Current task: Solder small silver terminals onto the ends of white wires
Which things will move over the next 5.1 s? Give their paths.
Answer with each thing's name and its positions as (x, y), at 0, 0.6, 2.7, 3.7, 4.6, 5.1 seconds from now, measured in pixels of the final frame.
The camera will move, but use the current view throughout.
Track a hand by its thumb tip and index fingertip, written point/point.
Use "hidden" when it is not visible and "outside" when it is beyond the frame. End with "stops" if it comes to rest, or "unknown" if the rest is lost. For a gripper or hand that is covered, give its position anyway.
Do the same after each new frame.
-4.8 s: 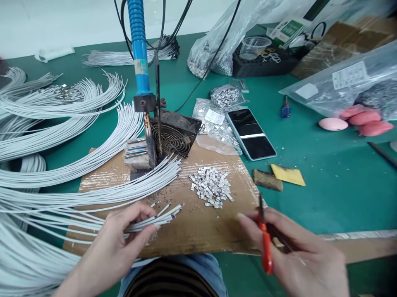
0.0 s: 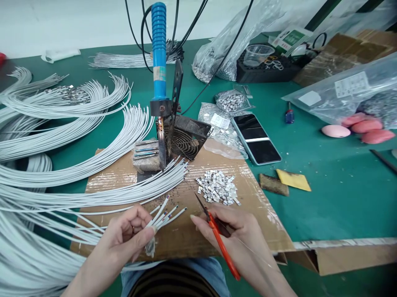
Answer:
red-handled scissors: (214, 228) (212, 226) (359, 204) stops
small bunch of white wires: (129, 236) (127, 236) (118, 227) stops
single white wire: hidden hidden hidden (150, 235) (153, 240) (151, 245)
thin solder wire: (247, 246) (238, 241) hidden (209, 250) (205, 242) (219, 253)
right hand: (193, 214)/(215, 236) (185, 215)/(194, 227) (324, 230)/(256, 232) (169, 227)/(163, 229) (171, 232)/(168, 240) (175, 236)/(171, 254)

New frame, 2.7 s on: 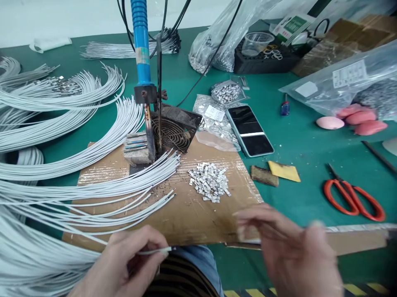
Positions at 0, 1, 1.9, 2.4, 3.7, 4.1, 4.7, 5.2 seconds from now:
single white wire: hidden (138, 224) (141, 229) (138, 233) (137, 222) (139, 216) (137, 214) (138, 207)
small silver terminal: hidden hidden hidden hidden hidden (206, 196) (166, 198) (157, 201)
thin solder wire: hidden (194, 237) (191, 229) (202, 239) hidden hidden (203, 212) (197, 211)
right hand: (304, 216)/(240, 219) (157, 216)/(150, 218) (159, 221)/(156, 229) (162, 225)/(157, 241) (192, 199)/(190, 213) (210, 196)/(208, 197) (165, 195)/(166, 199) (161, 195)/(155, 198)

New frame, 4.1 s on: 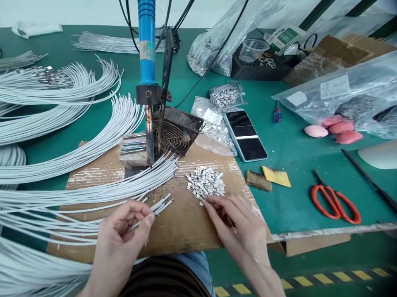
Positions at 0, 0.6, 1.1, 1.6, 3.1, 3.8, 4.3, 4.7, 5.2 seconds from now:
single white wire: (135, 225) (133, 223) (135, 216) (135, 213) (130, 181) stops
small silver terminal: (203, 201) (166, 205) (157, 210) (156, 210) (154, 171) stops
thin solder wire: hidden (204, 221) (198, 220) (198, 222) (188, 195) stops
left hand: (155, 216)/(152, 218) (156, 213)/(149, 218) (154, 206)/(149, 214) (154, 205)/(151, 215) (148, 171)/(148, 175) (148, 169)/(147, 173) (146, 171)/(146, 174) stops
right hand: (208, 201)/(206, 202) (164, 202)/(165, 206) (159, 202)/(153, 206) (159, 203)/(153, 205) (165, 177)/(168, 188) (165, 175)/(167, 185) stops

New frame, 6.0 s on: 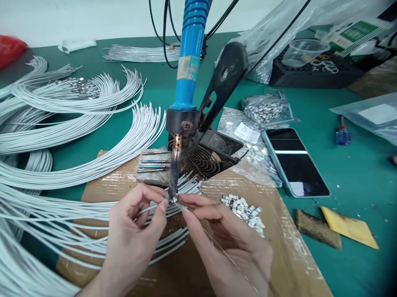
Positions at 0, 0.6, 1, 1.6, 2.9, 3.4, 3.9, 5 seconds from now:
single white wire: (145, 211) (145, 211) (144, 212) (145, 211) (162, 289) (164, 278) (166, 267) (166, 267)
single white wire: hidden hidden hidden hidden hidden outside (156, 262) (160, 273)
small silver terminal: (174, 200) (174, 200) (174, 201) (173, 200) (193, 274) stops
small silver terminal: hidden hidden hidden hidden hidden (240, 256) (196, 254) (186, 258)
thin solder wire: (221, 249) (220, 251) (219, 254) (217, 253) outside outside outside outside
left hand: (168, 201)/(166, 209) (168, 201)/(166, 209) (166, 203)/(166, 210) (162, 201)/(166, 210) (149, 266)/(156, 254) (192, 293)/outside (183, 250)/(175, 263) (192, 261)/(174, 279)
right hand: (185, 209)/(187, 224) (185, 208)/(186, 223) (184, 209)/(183, 221) (185, 209)/(182, 220) (278, 245)/(267, 250) (248, 261)/(243, 261) (196, 252)/(192, 258) (181, 257)/(179, 270)

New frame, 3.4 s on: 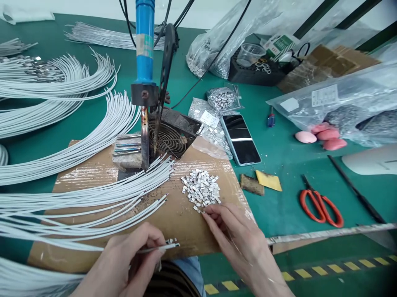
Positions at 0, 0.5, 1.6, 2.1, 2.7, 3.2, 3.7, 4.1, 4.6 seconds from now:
single white wire: (142, 238) (140, 221) stops
single white wire: (155, 249) (133, 225) (138, 233) (131, 223) (131, 223) (133, 221) (131, 215) (126, 204) (125, 196)
small silver terminal: (202, 212) (168, 214) (159, 218) (162, 210) (157, 207) (156, 210) (155, 203) (150, 191) (147, 181)
thin solder wire: (236, 236) (200, 232) (196, 232) (194, 230) (196, 224) (196, 223) (189, 220) (183, 218) (178, 208)
left hand: (164, 241)/(163, 256) (156, 209)/(151, 225) (164, 216)/(150, 235) (158, 211)/(147, 218) (155, 214)/(149, 218) (157, 214)/(149, 220) (153, 205)/(147, 213) (146, 193)/(143, 200) (143, 185)/(140, 192)
right hand: (207, 214)/(204, 215) (168, 212)/(165, 218) (155, 217)/(154, 228) (163, 212)/(157, 212) (162, 202)/(159, 207) (159, 204)/(155, 210) (185, 198)/(169, 183) (171, 197)/(171, 211) (163, 188)/(165, 202)

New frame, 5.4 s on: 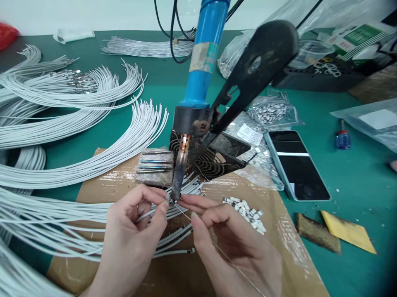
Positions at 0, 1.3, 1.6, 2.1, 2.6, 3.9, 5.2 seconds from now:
thin solder wire: (222, 252) (226, 258) (225, 260) (225, 257) (226, 259) (226, 259) (226, 263)
right hand: (193, 213)/(197, 234) (191, 214)/(195, 232) (191, 213)/(194, 235) (190, 214)/(196, 234) (190, 214)/(194, 234) (189, 212)/(190, 229) (188, 213)/(187, 226)

